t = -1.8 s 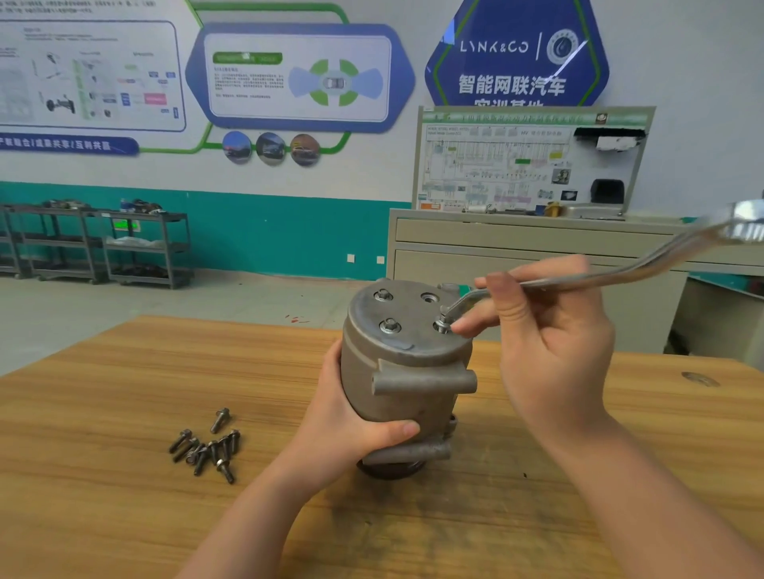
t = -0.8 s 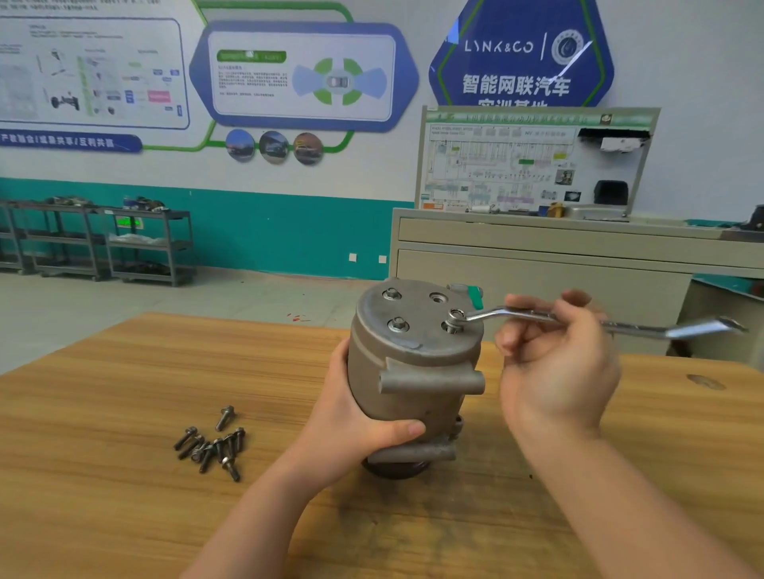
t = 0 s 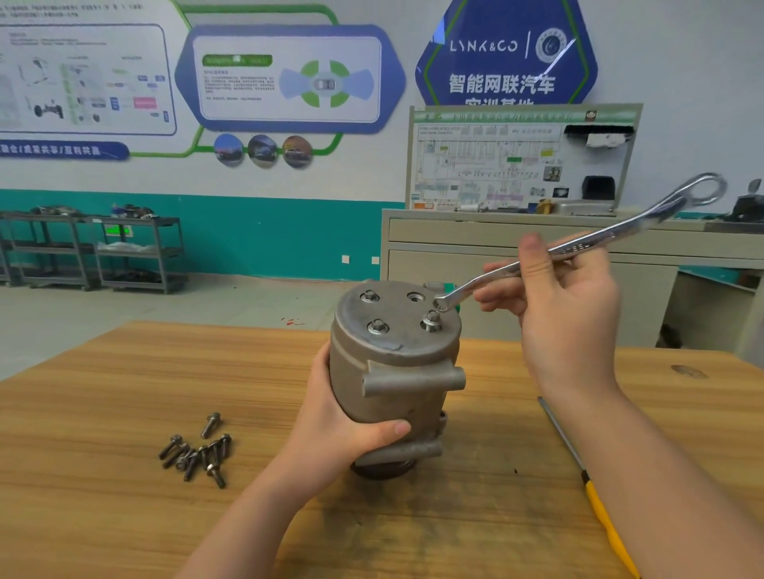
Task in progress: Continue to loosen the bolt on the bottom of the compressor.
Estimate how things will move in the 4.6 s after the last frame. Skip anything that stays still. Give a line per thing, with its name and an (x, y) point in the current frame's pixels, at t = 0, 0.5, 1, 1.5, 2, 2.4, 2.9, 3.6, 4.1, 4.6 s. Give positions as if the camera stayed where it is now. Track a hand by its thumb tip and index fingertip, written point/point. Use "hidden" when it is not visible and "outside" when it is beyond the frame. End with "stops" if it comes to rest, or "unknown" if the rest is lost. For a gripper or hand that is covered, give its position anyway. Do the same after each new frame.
silver offset ring wrench: (567, 247) (443, 373) (533, 294) (575, 243) (535, 304) (567, 328) (566, 275) (434, 396) (530, 290) (499, 275)
left hand: (413, 435)/(353, 335) (411, 437)/(355, 337) (408, 436)/(351, 337) (412, 437)/(355, 336) (416, 437)/(358, 334) (407, 436)/(351, 336) (409, 433)/(355, 336) (408, 437)/(355, 334) (410, 436)/(358, 337) (448, 314)/(447, 276)
right hand: (532, 229)/(532, 249) (405, 337)/(429, 323) (509, 280)/(509, 279) (546, 225)/(533, 246) (460, 284)/(450, 292) (552, 295)/(538, 300) (550, 249)/(536, 266) (396, 346)/(418, 332) (520, 273)/(510, 278) (481, 257)/(470, 273)

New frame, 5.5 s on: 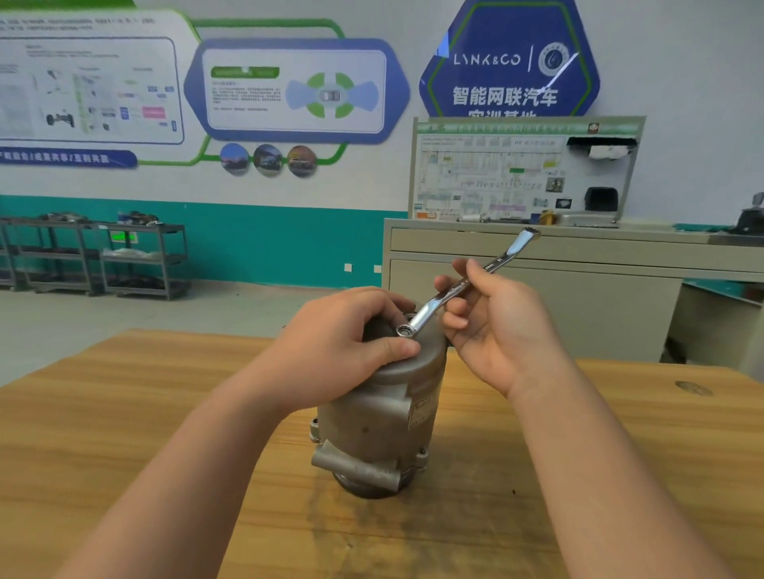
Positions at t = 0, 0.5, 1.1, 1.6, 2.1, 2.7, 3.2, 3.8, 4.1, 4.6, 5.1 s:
silver offset ring wrench: (468, 282) (580, 236) (551, 312) (550, 305) (536, 334) (543, 282) (552, 294) (530, 369) (509, 291) (562, 265) (563, 296)
steel flange bolt: (405, 334) (418, 329) (426, 325) (424, 319) (417, 319) (417, 319) (414, 316) (405, 324) (415, 329) (421, 325) (421, 325)
left hand: (418, 345)/(412, 336) (454, 336)/(450, 299) (440, 325)/(444, 295) (442, 319)/(441, 288) (449, 326)/(420, 295) (438, 328)/(431, 297) (441, 322)/(417, 291) (440, 365)/(413, 290) (433, 377)/(432, 303) (443, 378)/(432, 300) (451, 367)/(417, 294)
right hand: (461, 263)/(449, 265) (551, 206)/(545, 231) (491, 281)/(469, 288) (527, 281)/(504, 283) (451, 283)/(459, 307) (512, 247)/(500, 271) (493, 245)/(489, 300) (499, 284)/(462, 337) (484, 262)/(478, 282) (528, 244)/(521, 256) (484, 266)/(475, 281)

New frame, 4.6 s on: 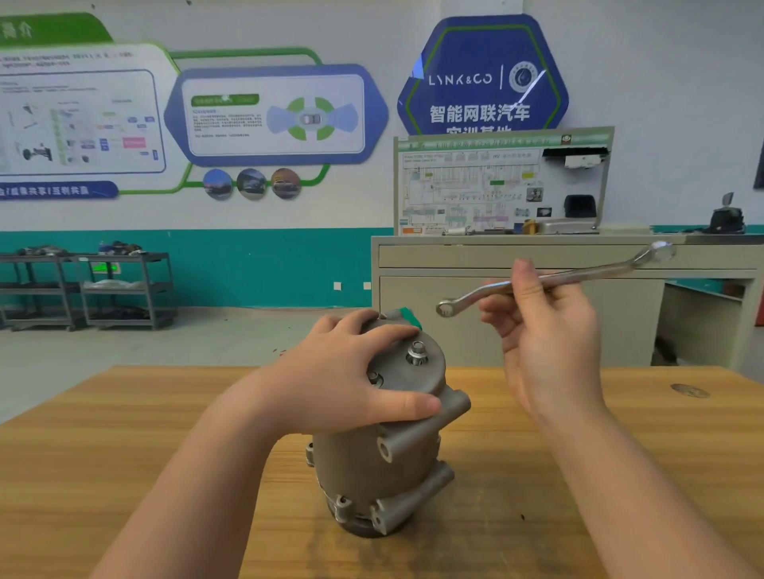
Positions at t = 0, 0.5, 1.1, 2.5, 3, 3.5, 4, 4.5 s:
silver offset ring wrench: (552, 281) (557, 315) (449, 402) (545, 321) (536, 373) (501, 304) (534, 293) (461, 395)
grey metal compressor: (380, 427) (375, 431) (369, 441) (373, 434) (371, 430) (372, 429) (370, 430) (369, 438)
left hand: (442, 405)/(425, 322) (448, 392)/(409, 316) (414, 365)/(397, 317) (448, 393)/(410, 316) (437, 408)/(414, 313) (424, 409)/(420, 317) (431, 403)/(413, 316) (438, 392)/(409, 329)
right hand: (517, 261)/(511, 274) (475, 288)/(468, 303) (405, 335)/(413, 353) (462, 297)/(451, 308) (493, 323)/(472, 338) (491, 284)/(472, 296) (509, 268)/(490, 288) (403, 341)/(412, 338)

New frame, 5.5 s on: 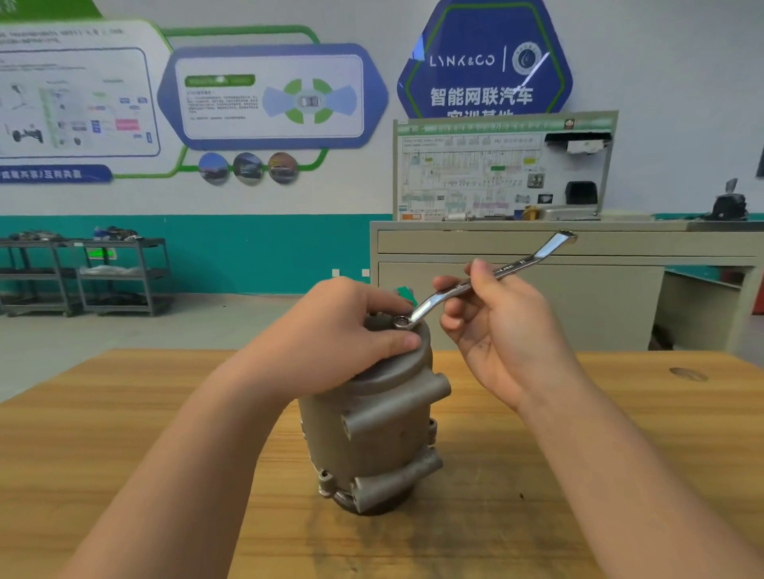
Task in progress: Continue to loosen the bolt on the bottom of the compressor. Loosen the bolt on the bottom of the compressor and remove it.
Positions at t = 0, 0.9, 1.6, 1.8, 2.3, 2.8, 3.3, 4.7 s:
silver offset ring wrench: (487, 278) (539, 252) (530, 257) (528, 259) (533, 255) (432, 349) (433, 348) (512, 311)
grey metal compressor: (369, 412) (371, 409) (370, 411) (372, 411) (382, 403) (372, 406) (372, 405) (364, 410)
steel flange bolt: (402, 325) (405, 333) (403, 323) (399, 321) (374, 270) (228, 398) (218, 447) hidden
left hand: (417, 339)/(425, 315) (413, 343)/(433, 321) (420, 339)/(413, 315) (412, 336)/(430, 319) (357, 240)/(362, 258) (245, 384)/(242, 384) (250, 414)/(245, 413) (348, 303)/(386, 285)
right hand: (471, 261)/(461, 270) (528, 233)/(520, 234) (497, 240)/(493, 262) (496, 245)/(495, 267) (494, 248)/(493, 266) (382, 313)/(374, 314) (391, 313)/(383, 315) (447, 254)/(429, 297)

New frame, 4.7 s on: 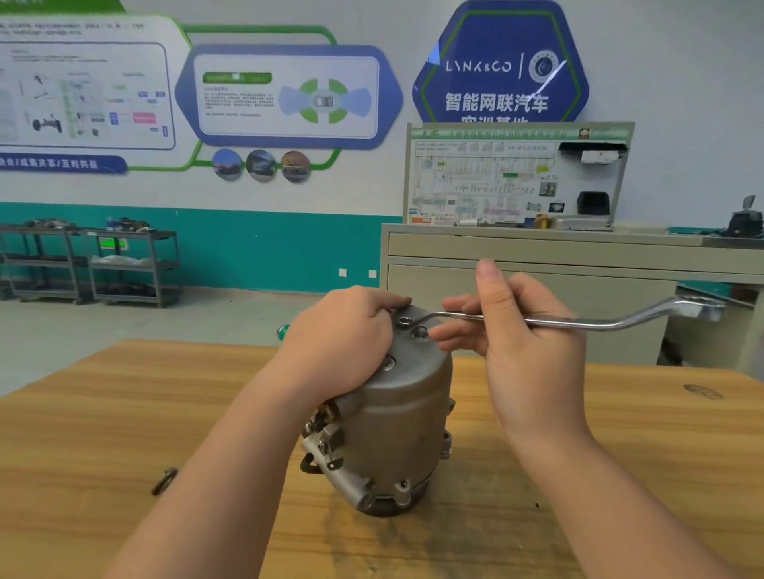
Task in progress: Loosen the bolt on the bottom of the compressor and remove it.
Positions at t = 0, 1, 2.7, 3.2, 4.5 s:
silver offset ring wrench: (549, 322) (530, 387) (525, 435) (450, 280) (574, 333)
grey metal compressor: (387, 412) (390, 414) (390, 416) (375, 406) (403, 412)
steel flange bolt: (419, 332) (419, 332) hidden (411, 334) (436, 321)
left hand: (376, 306)/(412, 289) (403, 310)/(443, 316) (462, 347)/(456, 320) (382, 299)/(398, 282) (378, 302)/(365, 323)
right hand: (486, 264)/(464, 305) (468, 288)/(486, 353) (506, 325)/(501, 330) (430, 258)/(435, 273) (523, 306)/(529, 296)

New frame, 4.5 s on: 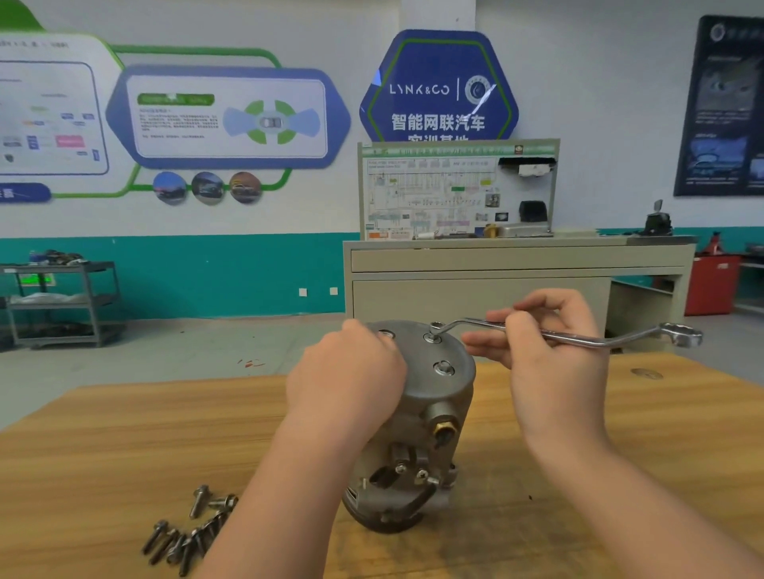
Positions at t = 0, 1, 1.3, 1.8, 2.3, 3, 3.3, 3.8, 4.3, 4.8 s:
silver offset ring wrench: (555, 337) (459, 308) (412, 288) (559, 334) (585, 402) (499, 315) (437, 298) (542, 303) (593, 376) (510, 445)
grey metal compressor: (406, 426) (388, 424) (397, 423) stops
steel flange bolt: (432, 337) (424, 365) (440, 362) (441, 361) (451, 356) (440, 359) (447, 360) (440, 359) (445, 359) (451, 356)
left hand: (372, 324)/(361, 345) (344, 314)/(355, 347) (358, 322)/(369, 341) (364, 315)/(369, 341) (360, 322)/(369, 342) stops
right hand: (508, 316)/(514, 308) (443, 283)/(448, 297) (388, 266)/(385, 279) (521, 303)/(548, 326) (510, 327)/(531, 389) (475, 302)/(491, 315) (416, 289)/(434, 301) (567, 283)/(544, 299) (527, 322)/(563, 379) (465, 363)/(505, 419)

